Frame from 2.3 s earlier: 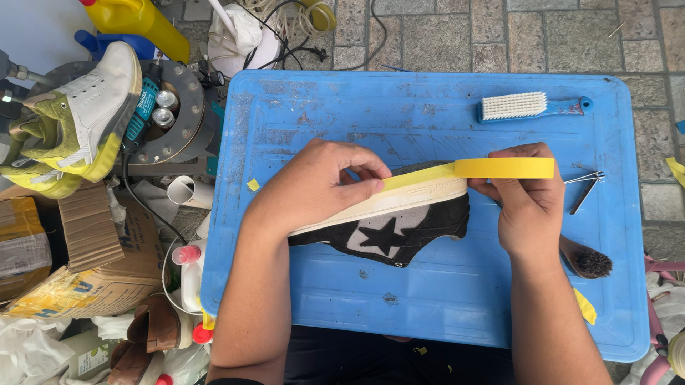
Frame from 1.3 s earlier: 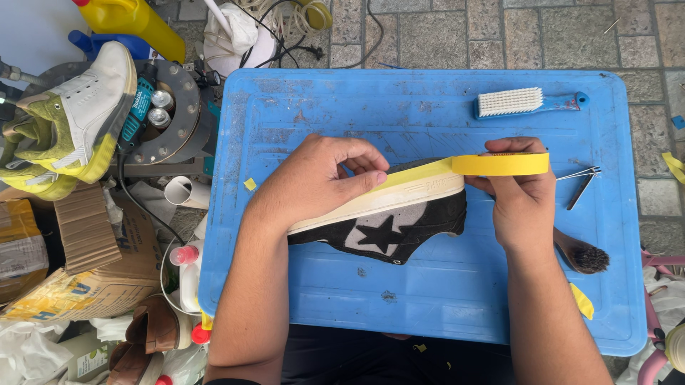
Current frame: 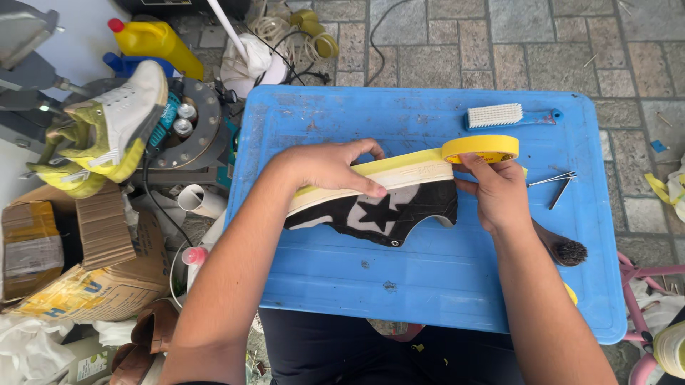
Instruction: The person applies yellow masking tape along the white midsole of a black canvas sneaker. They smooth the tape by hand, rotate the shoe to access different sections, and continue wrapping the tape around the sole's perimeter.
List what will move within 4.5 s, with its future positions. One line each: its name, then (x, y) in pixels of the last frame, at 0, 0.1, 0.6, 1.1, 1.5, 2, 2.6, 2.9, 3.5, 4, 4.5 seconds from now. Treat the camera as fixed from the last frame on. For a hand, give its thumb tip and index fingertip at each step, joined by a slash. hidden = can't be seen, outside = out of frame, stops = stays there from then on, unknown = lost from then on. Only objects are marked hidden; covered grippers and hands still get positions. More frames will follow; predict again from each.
black canvas sneaker with white sole: (377, 201) (375, 202) (422, 302) (430, 333) (429, 333) (428, 336) stops
yellow masking tape roll: (481, 150) (477, 148) (468, 205) (444, 282) (428, 267) (440, 272) (449, 273) (450, 272) (450, 273) (448, 271) (444, 267)
left hand: (383, 201)/(383, 163) (380, 200)/(380, 161) (411, 325)/(389, 230) (415, 345)/(395, 256) (398, 297)/(395, 271) (406, 304)/(403, 296) (409, 303)/(406, 297) (410, 301)/(406, 297) (410, 305)/(403, 300) (410, 303)/(402, 296) (407, 298)/(397, 286)
right hand: (467, 155)/(461, 149) (466, 150)/(458, 146) (458, 205)/(449, 200) (430, 263)/(433, 262) (422, 249)/(420, 245) (432, 245)/(431, 249) (442, 241)/(450, 252) (445, 240)/(452, 249) (443, 241)/(450, 250) (443, 239)/(449, 248) (438, 236)/(441, 244)

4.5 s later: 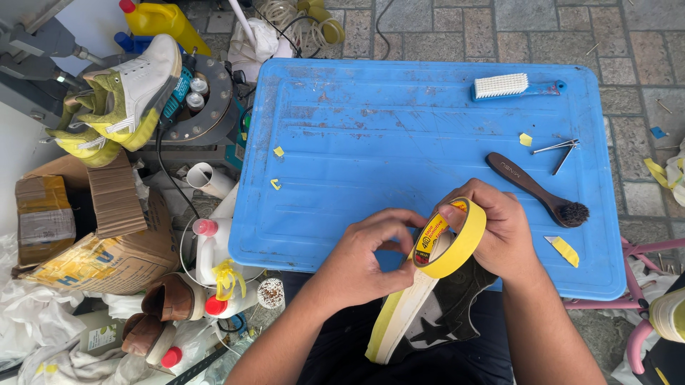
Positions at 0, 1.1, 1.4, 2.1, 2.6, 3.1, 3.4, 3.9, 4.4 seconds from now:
left hand: (413, 265)/(403, 253) (419, 265)/(420, 238) (415, 268)/(420, 240) (414, 265)/(424, 226) (416, 264)/(409, 253) (416, 272)/(409, 256) (415, 257)/(405, 244) (418, 260)/(408, 250) (420, 259)/(409, 256)

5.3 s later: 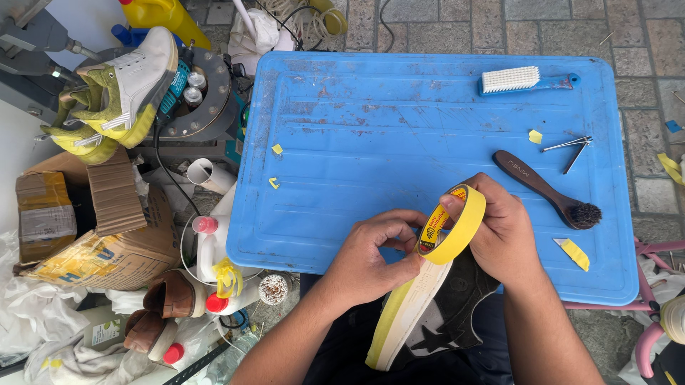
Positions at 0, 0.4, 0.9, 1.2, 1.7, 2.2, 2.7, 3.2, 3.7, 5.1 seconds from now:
black canvas sneaker with white sole: (431, 305) (431, 304) (432, 305) (432, 305) (431, 305) (435, 304) (454, 311) (445, 320) stops
yellow masking tape roll: (451, 225) (449, 222) (450, 222) (452, 221) (451, 217) (454, 213) (487, 234) (466, 248) (467, 247) (458, 239)
left hand: (424, 261)/(411, 257) (425, 260)/(410, 256) (420, 258)/(410, 255) (424, 257)/(413, 254) (428, 253)/(412, 253) (429, 257)/(410, 230) (438, 314)/(442, 220) (420, 292)/(441, 238) (430, 280)/(438, 242) (425, 277)/(434, 243)
right hand: (446, 201)/(450, 208) (445, 199)/(453, 208) (445, 199)/(451, 209) (445, 198)/(450, 207) (445, 195)/(451, 203) (446, 198)/(451, 206) (484, 214)/(487, 220) (471, 224)/(457, 219) (467, 218)/(456, 217) (460, 213)/(446, 212)

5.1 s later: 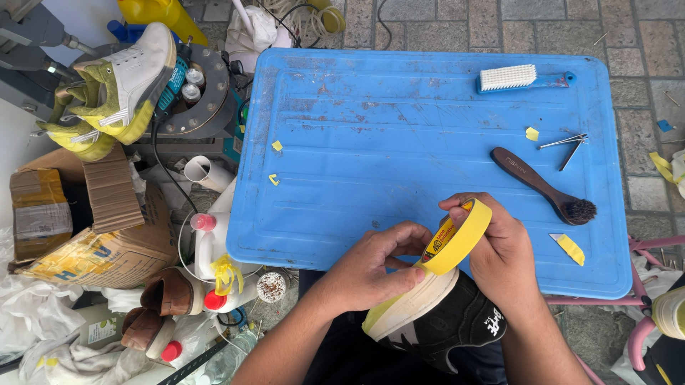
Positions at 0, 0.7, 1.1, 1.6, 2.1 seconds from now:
black canvas sneaker with white sole: (439, 314) (438, 317) (437, 318) (431, 328) (431, 326)
yellow masking tape roll: (456, 236) (456, 239) (459, 240) (472, 255) (470, 249)
left hand: (423, 274)/(432, 240) (424, 279)/(433, 244) (423, 277)/(432, 243) (423, 279)/(445, 257) (426, 282)/(441, 256)
right hand: (457, 211)/(444, 210) (455, 210)/(442, 210) (457, 212)/(445, 211) (490, 234)/(476, 226) (483, 222)/(471, 217)

